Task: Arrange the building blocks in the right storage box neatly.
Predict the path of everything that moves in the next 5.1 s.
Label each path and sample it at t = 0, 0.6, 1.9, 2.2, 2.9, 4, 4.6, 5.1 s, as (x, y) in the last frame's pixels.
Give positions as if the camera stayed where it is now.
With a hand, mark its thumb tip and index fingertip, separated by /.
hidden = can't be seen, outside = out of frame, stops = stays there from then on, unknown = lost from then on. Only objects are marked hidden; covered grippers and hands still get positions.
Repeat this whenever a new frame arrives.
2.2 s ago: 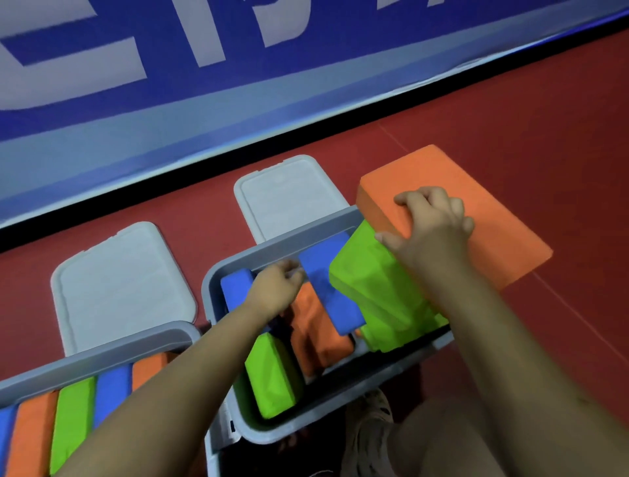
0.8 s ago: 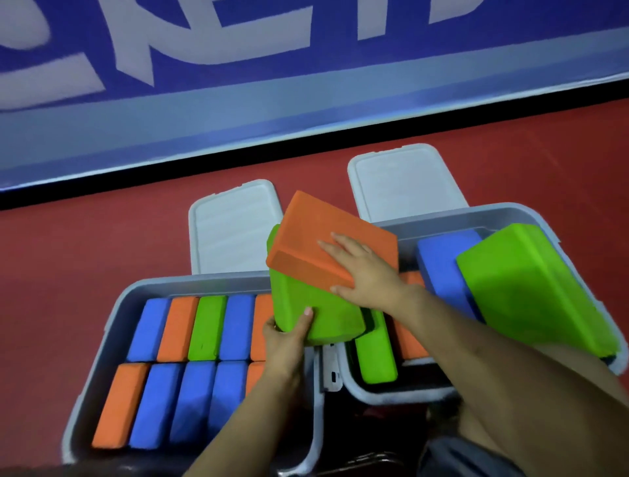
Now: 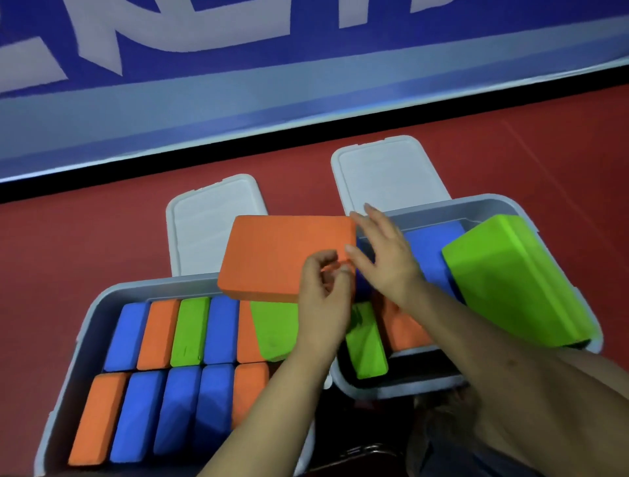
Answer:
green foam block: (516, 280) (516, 280) (516, 280) (516, 280) (516, 280) (422, 258) (403, 239) (401, 246)
orange foam block: (405, 323) (396, 298) hidden (404, 323) (389, 331) (404, 332) stops
blue foam block: (432, 256) (432, 256) (432, 256) (445, 272) hidden (427, 295) stops
left hand: (345, 265)/(339, 252) (379, 302)/(396, 312) (434, 285)/(410, 274) (450, 253)/(450, 265) (383, 297)/(397, 309) (388, 317)/(362, 293) (387, 340)/(383, 308) (396, 340)/(391, 315)
right hand: (345, 247)/(352, 216) (401, 319)/(385, 323) unknown

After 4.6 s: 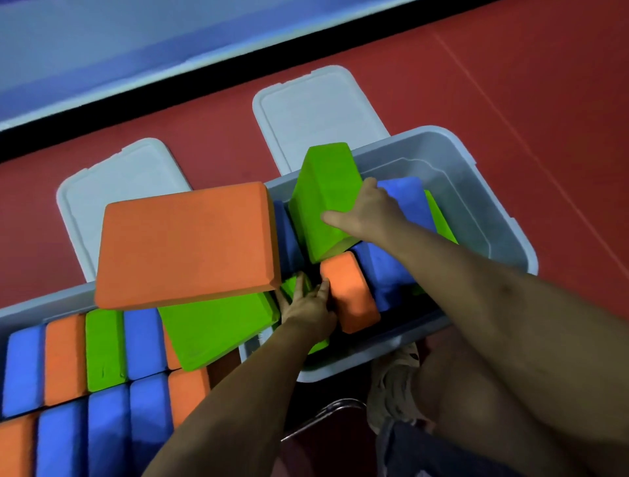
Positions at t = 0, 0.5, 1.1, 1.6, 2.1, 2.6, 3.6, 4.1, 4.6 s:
green foam block: (326, 200) (323, 211) (309, 223) (333, 235) stops
blue foam block: (385, 280) (385, 280) (385, 280) (385, 280) (385, 280) (385, 280) (385, 280) (377, 266) (369, 253)
blue foam block: (408, 216) (408, 216) (408, 216) (408, 216) (409, 223) (417, 214) (512, 134) (514, 55) (490, 69)
left hand: (330, 310)/(324, 275) (339, 309)/(333, 281) (323, 286)/(314, 253) (335, 278)/(330, 242) (355, 271)/(332, 254) (366, 261)/(347, 259) (382, 203)/(349, 181) (347, 206)/(330, 173) (337, 206)/(321, 174)
right hand: (322, 214)/(363, 191) (311, 229)/(356, 200) (354, 267)/(324, 237) (338, 269)/(327, 237) (414, 261)/(430, 271) (407, 255)/(412, 262) (428, 174)/(412, 183) unknown

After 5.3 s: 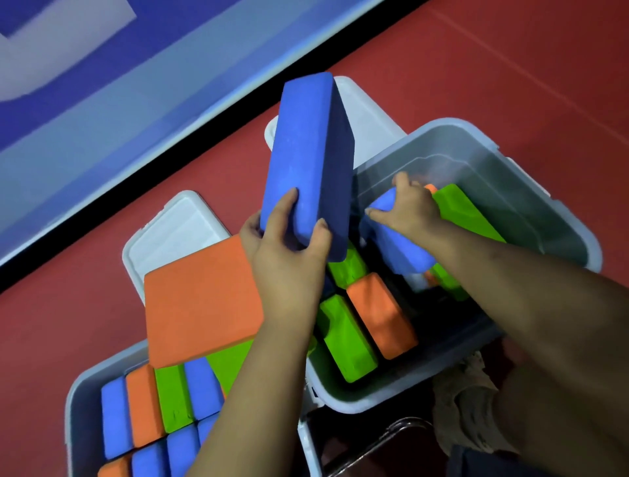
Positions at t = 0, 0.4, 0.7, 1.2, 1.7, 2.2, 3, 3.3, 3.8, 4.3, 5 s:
blue foam block: (396, 234) (374, 237) (369, 234) (379, 242) (376, 235) (373, 228) stops
blue foam block: (310, 165) (306, 194) (307, 194) (314, 191) (402, 192) (479, 248) (426, 309) (426, 292) (408, 295) (424, 294) (424, 294)
left hand: (320, 223)/(296, 188) (326, 236)/(302, 206) (329, 240)/(304, 212) (327, 236)/(290, 212) (363, 233)/(362, 218) (416, 299)/(448, 318) (369, 298)/(400, 303) (369, 301)/(393, 301) (374, 287)/(395, 287) (388, 271)/(429, 268) (381, 271)/(410, 274)
right hand: (368, 212)/(398, 188) (363, 227)/(374, 209) (364, 259)/(377, 205) (372, 226)/(388, 204) (515, 164)/(448, 181) (461, 228)/(529, 128) (423, 301)/(422, 278) (430, 319)/(420, 288) (414, 316)/(407, 292) (469, 268)/(471, 275) (459, 229)/(462, 248)

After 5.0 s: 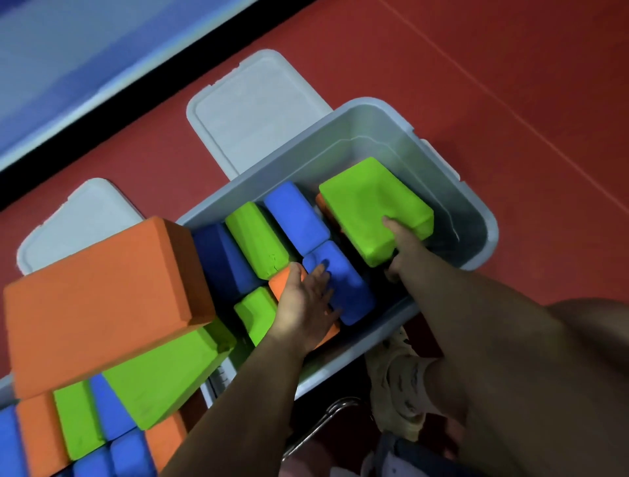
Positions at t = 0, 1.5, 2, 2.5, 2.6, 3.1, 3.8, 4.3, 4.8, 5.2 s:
green foam block: (375, 209) (274, 164) (271, 172) (274, 175) (276, 186) (261, 246) (254, 235) (333, 195) (420, 199) (413, 224)
orange foam block: (324, 207) (370, 207) (370, 207) (370, 207) (375, 202) (327, 189) (326, 198) stops
left hand: (299, 261)/(332, 261) (283, 185)/(224, 165) (282, 212)/(231, 180) (299, 208)/(240, 174) (296, 215)/(239, 178) (283, 275)/(233, 232) (270, 258)/(212, 227) (306, 208)/(282, 196) (331, 283)/(347, 295) (326, 287)/(339, 296)
right hand: (379, 212)/(384, 231) (330, 194)/(332, 183) unknown

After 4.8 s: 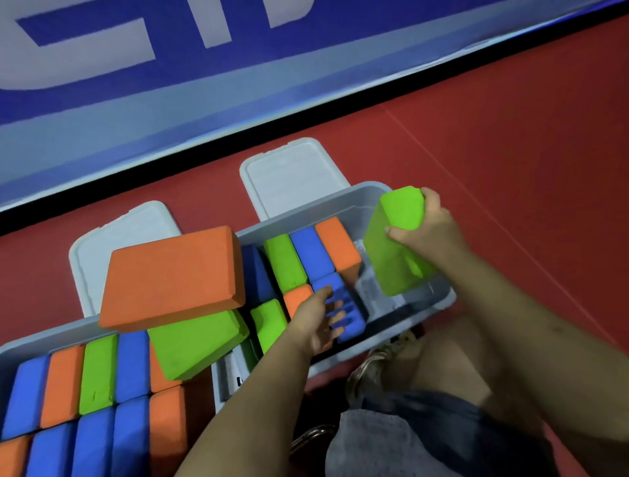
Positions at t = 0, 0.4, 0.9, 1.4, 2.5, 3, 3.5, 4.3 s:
orange foam block: (172, 278) (172, 278) (172, 278) (172, 278) (179, 276) (187, 234) (346, 142) (373, 212)
green foam block: (196, 340) (196, 340) (196, 340) (196, 340) (197, 338) (193, 312) (290, 265) (310, 242)
green foam block: (398, 241) (393, 259) (365, 289) stops
left hand: (334, 288)/(343, 296) (329, 296)/(337, 302) (319, 299)/(327, 304) (294, 298)/(302, 300) (185, 343)/(188, 358) (181, 314)/(165, 314) (285, 267)/(257, 257) (308, 226)/(282, 219)
right hand: (388, 231)/(421, 191) (379, 237)/(405, 203) (346, 290)/(370, 254) (346, 293)/(367, 264) (206, 280)/(225, 284) (217, 239)/(244, 244) (359, 171)/(404, 168) (367, 228)/(404, 212)

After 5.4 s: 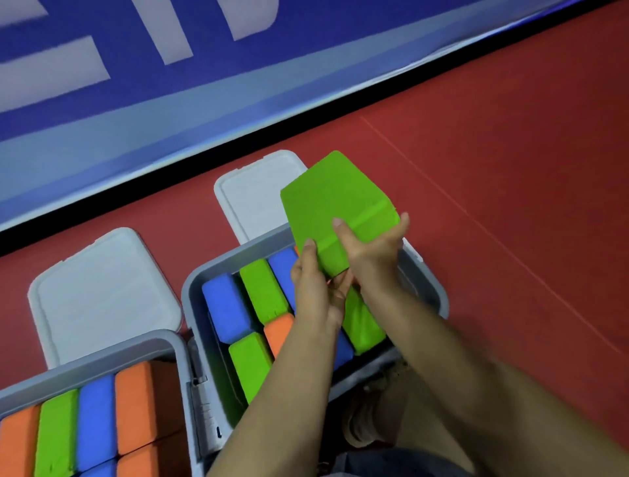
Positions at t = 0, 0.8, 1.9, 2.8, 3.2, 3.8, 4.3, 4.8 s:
green foam block: (337, 211) (405, 271) (375, 290) (376, 284) (379, 291) (380, 304) (376, 307) (363, 297)
left hand: (317, 239)/(321, 242) (357, 347)/(372, 318) (340, 262)/(344, 254) (356, 254)/(346, 250) (369, 265)/(359, 264) (367, 287)/(344, 265) (365, 294)/(347, 259) (246, 309)/(226, 296)
right hand: (328, 217)/(395, 214) (394, 250)/(409, 207) (359, 302)/(367, 255) (372, 288)/(377, 271) (378, 301)/(386, 268) (380, 314)/(380, 287) (380, 319)/(380, 292) (287, 313)/(299, 282)

